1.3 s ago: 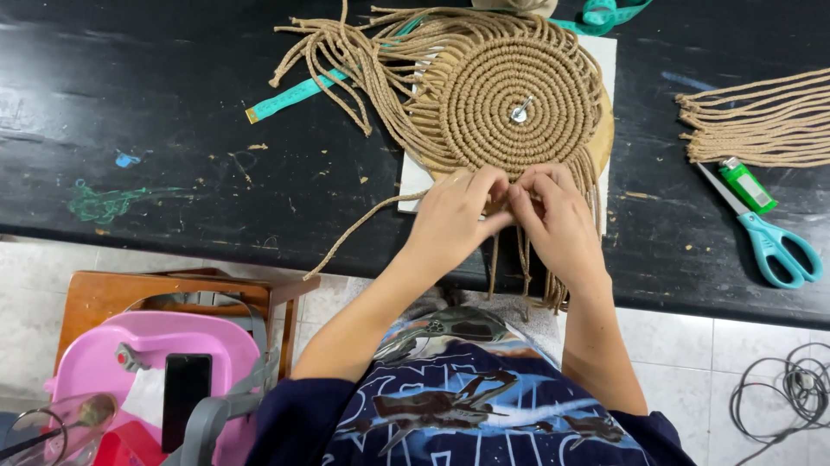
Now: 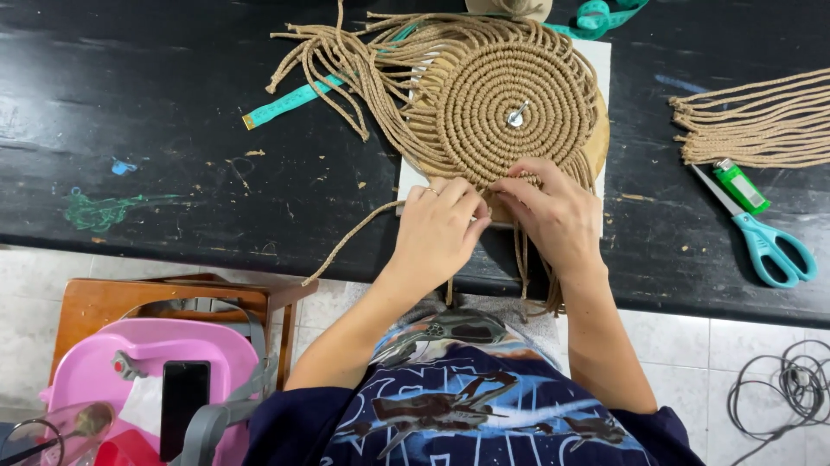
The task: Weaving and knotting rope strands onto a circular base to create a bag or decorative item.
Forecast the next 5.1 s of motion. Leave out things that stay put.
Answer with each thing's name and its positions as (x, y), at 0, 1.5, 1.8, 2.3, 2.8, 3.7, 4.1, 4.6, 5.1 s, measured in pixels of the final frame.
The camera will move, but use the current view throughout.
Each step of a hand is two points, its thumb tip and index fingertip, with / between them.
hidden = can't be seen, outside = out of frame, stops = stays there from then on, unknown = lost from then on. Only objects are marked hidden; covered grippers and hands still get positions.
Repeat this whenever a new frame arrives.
left hand: (489, 220)/(474, 216) (504, 245)/(497, 204) (503, 245)/(495, 201) (501, 214)/(510, 199) (514, 178)/(515, 168) (512, 203)/(501, 197) (517, 210)/(508, 195) (487, 190)/(498, 189) (477, 206)/(466, 212)
right hand: (503, 188)/(504, 187) (532, 223)/(536, 214) (519, 227)/(535, 216) (518, 212)/(524, 209) (513, 198)/(514, 188) (517, 199)/(520, 196) (518, 192)/(518, 191) (512, 204)/(515, 188) (509, 190)/(514, 182)

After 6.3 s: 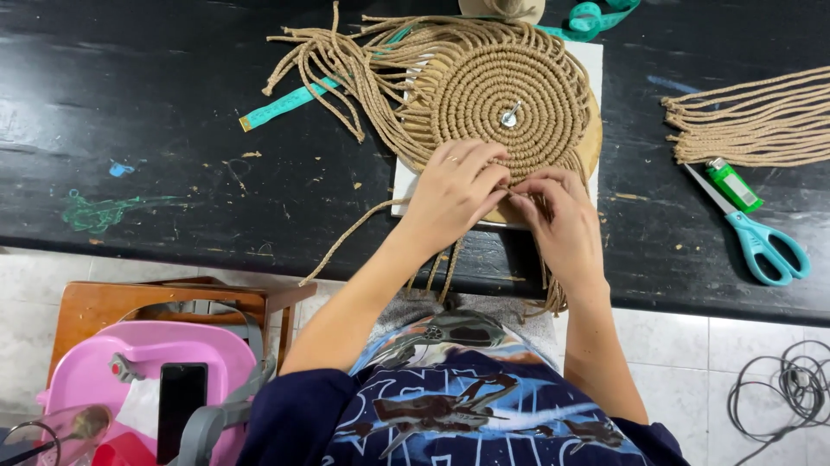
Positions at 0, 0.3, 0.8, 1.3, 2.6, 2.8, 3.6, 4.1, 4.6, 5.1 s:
left hand: (504, 189)/(501, 176) (506, 200)/(497, 191) (510, 203)/(501, 191) (498, 203)/(482, 193) (502, 224)/(477, 227) (503, 221)/(478, 216) (520, 236)/(539, 230) (523, 191)/(522, 172) (514, 202)/(505, 191) (524, 236)/(504, 196)
right hand: (517, 195)/(521, 189) (511, 197)/(514, 195) (512, 195)/(515, 195) (505, 202)/(512, 191) (507, 200)/(514, 176) (521, 221)/(543, 201) (535, 201)/(524, 196) (536, 188)/(539, 174) (529, 200)/(531, 194) (522, 199)/(523, 200)

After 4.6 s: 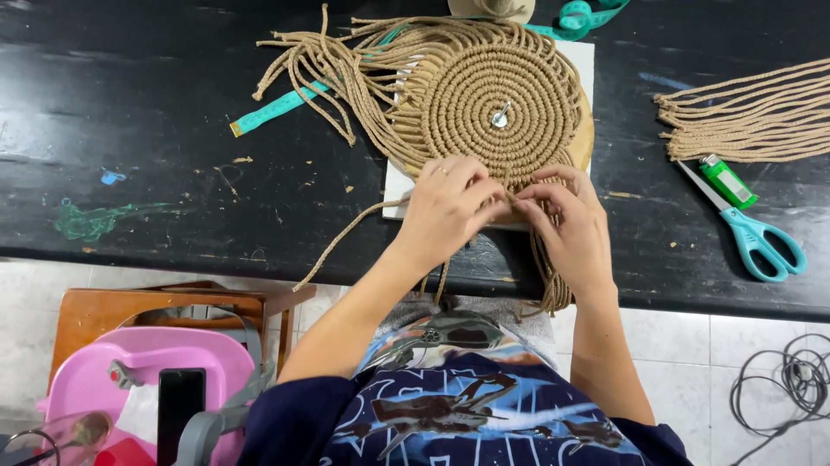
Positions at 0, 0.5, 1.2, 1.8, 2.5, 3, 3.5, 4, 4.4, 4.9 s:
left hand: (507, 202)/(498, 191) (517, 236)/(496, 195) (481, 198)/(479, 203) (515, 177)/(524, 158) (504, 187)/(502, 181) (508, 227)/(490, 230) (484, 192)/(484, 194) (491, 212)/(486, 219) (496, 221)/(487, 218) (509, 191)/(481, 185)
right hand: (521, 199)/(523, 193) (515, 198)/(516, 199) (508, 193)/(510, 185) (529, 184)/(523, 176) (515, 195)/(520, 191) (512, 195)/(515, 197) (521, 196)/(523, 185) (507, 186)/(514, 185) (505, 190)/(505, 188) (520, 225)/(541, 215)

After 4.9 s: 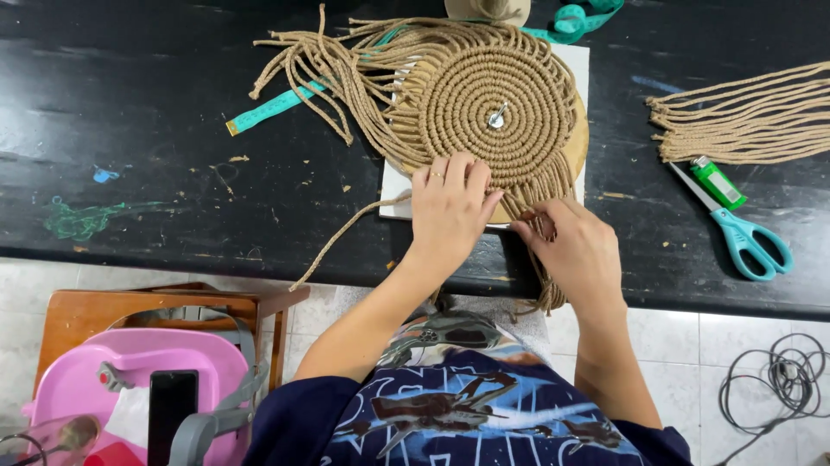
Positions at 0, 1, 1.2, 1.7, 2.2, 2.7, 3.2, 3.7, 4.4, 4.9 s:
left hand: (505, 191)/(477, 185) (528, 192)/(517, 172) (513, 193)/(506, 184) (506, 224)/(496, 205) (510, 215)/(503, 197) (486, 192)/(489, 197) (490, 225)/(472, 232) (518, 184)/(521, 169) (512, 190)/(512, 176) (513, 232)/(490, 239)
right hand: (515, 225)/(536, 216) (536, 187)/(538, 177) (529, 191)/(531, 183) (518, 208)/(520, 207) (519, 201)/(518, 196) (517, 204)/(515, 190) (509, 190)/(515, 184) (528, 184)/(525, 190) (521, 194)/(525, 191) (516, 194)/(521, 198)

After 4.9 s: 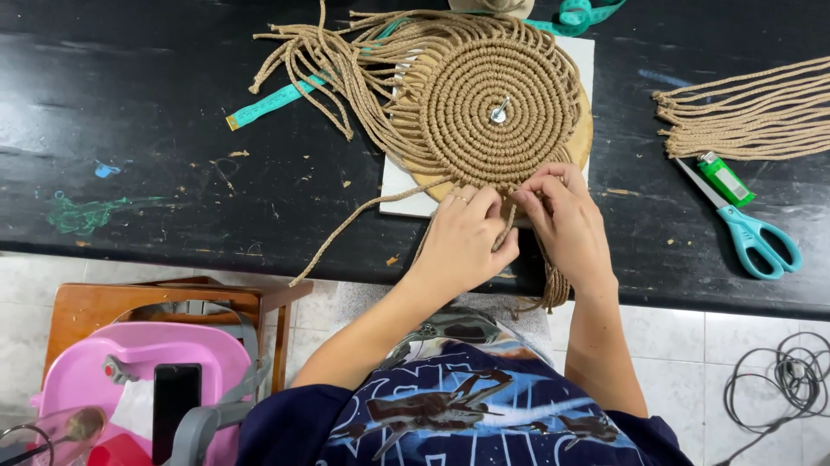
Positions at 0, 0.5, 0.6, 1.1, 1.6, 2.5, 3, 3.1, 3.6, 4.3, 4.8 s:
left hand: (516, 230)/(492, 237) (493, 191)/(495, 189) (493, 192)/(497, 190) (496, 216)/(492, 215) (519, 214)/(494, 193) (531, 228)/(542, 241) (521, 199)/(519, 176) (527, 180)/(515, 177) (527, 225)/(508, 200) (516, 205)/(513, 193) (494, 187)/(498, 195)
right hand: (520, 191)/(524, 195) (525, 198)/(525, 182) (521, 194)/(524, 185) (515, 181)/(523, 178) (513, 196)/(521, 170) (548, 189)/(524, 189) (547, 182)/(548, 170) (543, 185)/(544, 172) (533, 196)/(529, 200) (532, 196)/(528, 186) (523, 190)/(525, 183)

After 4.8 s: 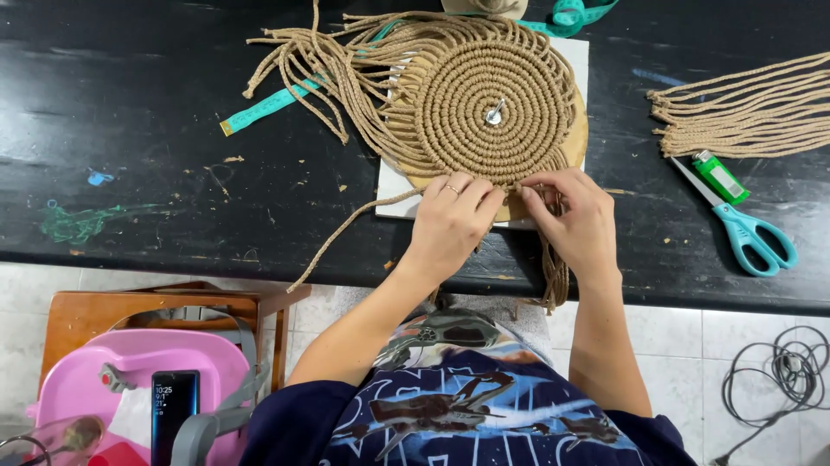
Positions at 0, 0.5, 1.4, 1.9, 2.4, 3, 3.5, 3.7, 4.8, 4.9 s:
left hand: (493, 187)/(497, 195) (497, 240)/(490, 239) (513, 205)/(512, 180) (527, 248)/(501, 232) (508, 189)/(501, 186) (507, 219)/(499, 221) (523, 194)/(502, 177) (519, 189)/(504, 179) (534, 202)/(532, 171) (529, 190)/(524, 179)
right hand: (522, 189)/(524, 181) (515, 186)/(522, 183) (528, 190)/(529, 192) (524, 188)/(526, 194) (536, 195)/(536, 180) (524, 182)/(527, 172) (529, 197)/(552, 181) (529, 222)/(555, 217) (553, 180)/(559, 169) (546, 181)/(551, 181)

